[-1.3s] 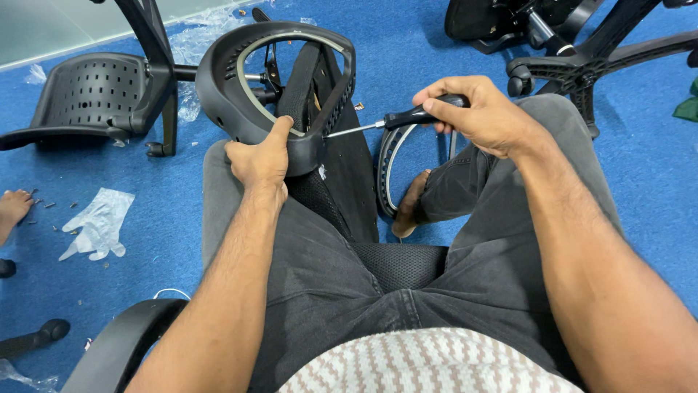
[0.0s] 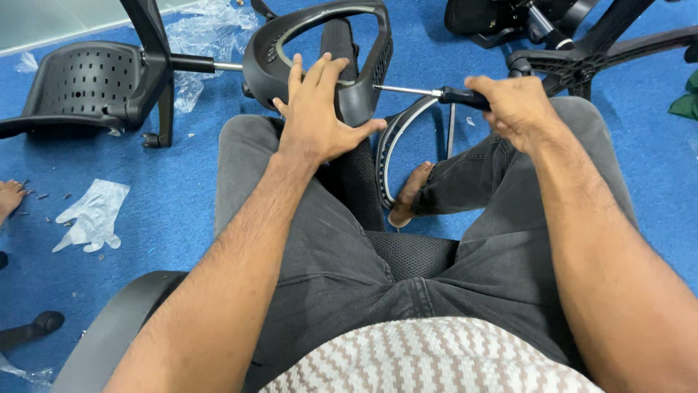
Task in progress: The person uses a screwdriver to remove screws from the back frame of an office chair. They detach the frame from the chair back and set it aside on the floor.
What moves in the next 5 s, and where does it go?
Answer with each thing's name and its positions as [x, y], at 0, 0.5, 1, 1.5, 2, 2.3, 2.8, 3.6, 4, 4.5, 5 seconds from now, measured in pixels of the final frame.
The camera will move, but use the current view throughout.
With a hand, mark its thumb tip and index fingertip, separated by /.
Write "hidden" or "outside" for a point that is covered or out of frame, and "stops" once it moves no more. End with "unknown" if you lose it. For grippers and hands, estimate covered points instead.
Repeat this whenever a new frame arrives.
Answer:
black-handled screwdriver: [445, 95] [431, 75] [435, 79] [432, 87] [433, 78] [429, 100] [428, 106] [432, 92] [432, 105] [430, 109] [427, 111]
black plastic loop chair frame with silver trim: [316, 60] [310, 60] [311, 63] [311, 62] [311, 62] [311, 65] [311, 70] [310, 75] [312, 77] [310, 74] [307, 65]
left hand: [382, 126]/[340, 65] [353, 107]/[325, 82] [357, 123]/[331, 98] [355, 125]/[330, 99] [354, 128]/[331, 100] [355, 128]/[331, 99] [356, 130]/[334, 100] [357, 131]/[334, 103] [356, 132]/[334, 103] [356, 130]/[333, 102] [354, 123]/[332, 96]
right hand: [468, 76]/[478, 107] [471, 54]/[466, 49] [464, 63]/[469, 47] [453, 87]/[450, 72] [459, 68]/[463, 39] [464, 69]/[461, 100] [470, 78]/[456, 105] [470, 77]/[462, 63] [462, 85]/[462, 115] [464, 87]/[455, 116] [453, 88]/[445, 127]

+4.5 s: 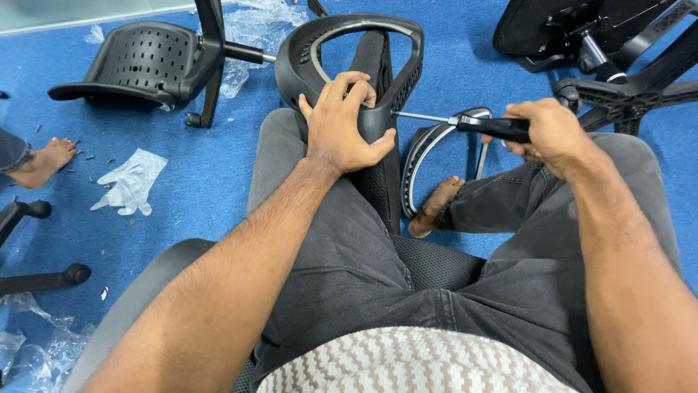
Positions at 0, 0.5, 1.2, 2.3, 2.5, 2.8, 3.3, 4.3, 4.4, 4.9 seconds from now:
black-handled screwdriver: [467, 123] [464, 125] [465, 110] [462, 115] [464, 109] [463, 106] [465, 102] [462, 110] [465, 102] [464, 102]
right hand: [507, 104]/[493, 133] [495, 105]/[481, 144] [496, 104]/[489, 118] [497, 90]/[487, 124] [493, 97]/[488, 106] [505, 85]/[489, 99] [491, 108]/[482, 88] [506, 88]/[502, 118] [503, 85]/[499, 100] [509, 80]/[500, 103]

